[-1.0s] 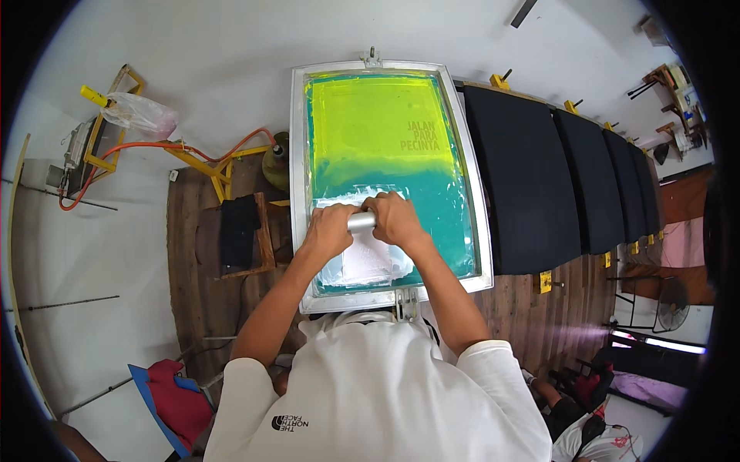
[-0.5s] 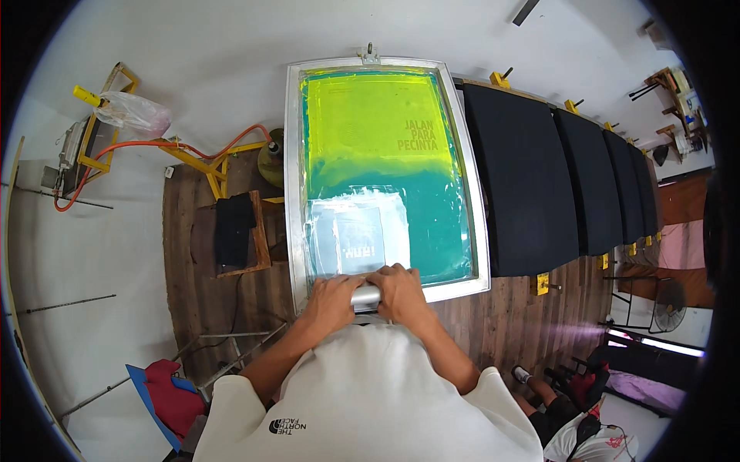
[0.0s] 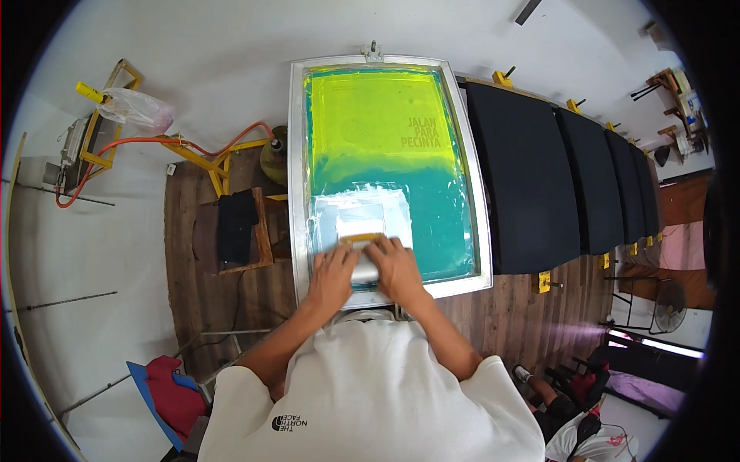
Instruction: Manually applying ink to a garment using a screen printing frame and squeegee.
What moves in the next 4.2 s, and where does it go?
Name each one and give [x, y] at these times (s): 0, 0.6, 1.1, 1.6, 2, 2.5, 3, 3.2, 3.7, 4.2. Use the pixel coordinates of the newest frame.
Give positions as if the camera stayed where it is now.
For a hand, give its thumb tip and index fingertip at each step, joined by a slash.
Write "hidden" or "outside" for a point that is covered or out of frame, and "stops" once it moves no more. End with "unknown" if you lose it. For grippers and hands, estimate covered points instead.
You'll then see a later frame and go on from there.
squeegee with aluminum handle: [363, 260] [351, 228] [366, 283] [379, 267] [365, 240] [368, 292] [364, 254] [368, 293] [360, 258] [360, 247]
left hand: [341, 279]/[356, 250] [333, 236]/[345, 218] [348, 293]/[358, 273] [356, 275]/[369, 257] [345, 251]/[357, 232] [347, 299]/[359, 279] [342, 269]/[357, 244] [346, 304]/[361, 281] [337, 271]/[355, 245] [339, 263]/[354, 235]
right hand: [381, 270]/[369, 252] [372, 232]/[360, 217] [386, 288]/[374, 274] [395, 272]/[384, 255] [383, 247]/[373, 234] [385, 295]/[374, 278] [381, 262]/[371, 244] [386, 298]/[375, 282] [378, 265]/[365, 245] [378, 253]/[366, 236]

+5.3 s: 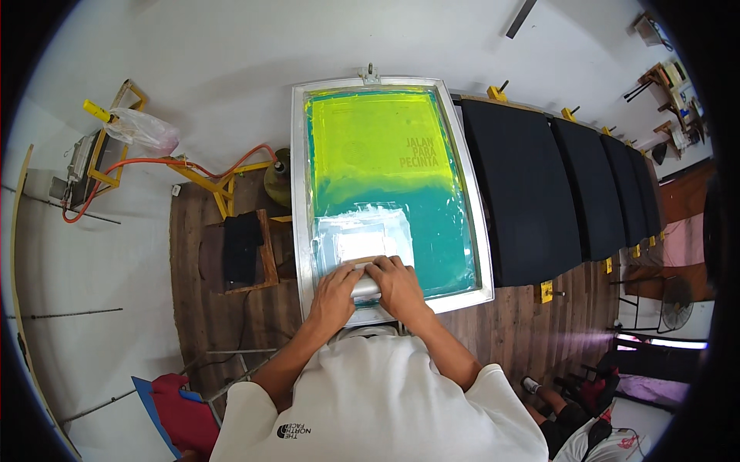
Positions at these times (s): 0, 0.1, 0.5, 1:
right hand: [385, 289]/[370, 269] [382, 287]/[368, 266] [389, 291]/[372, 273] [385, 302]/[374, 283]

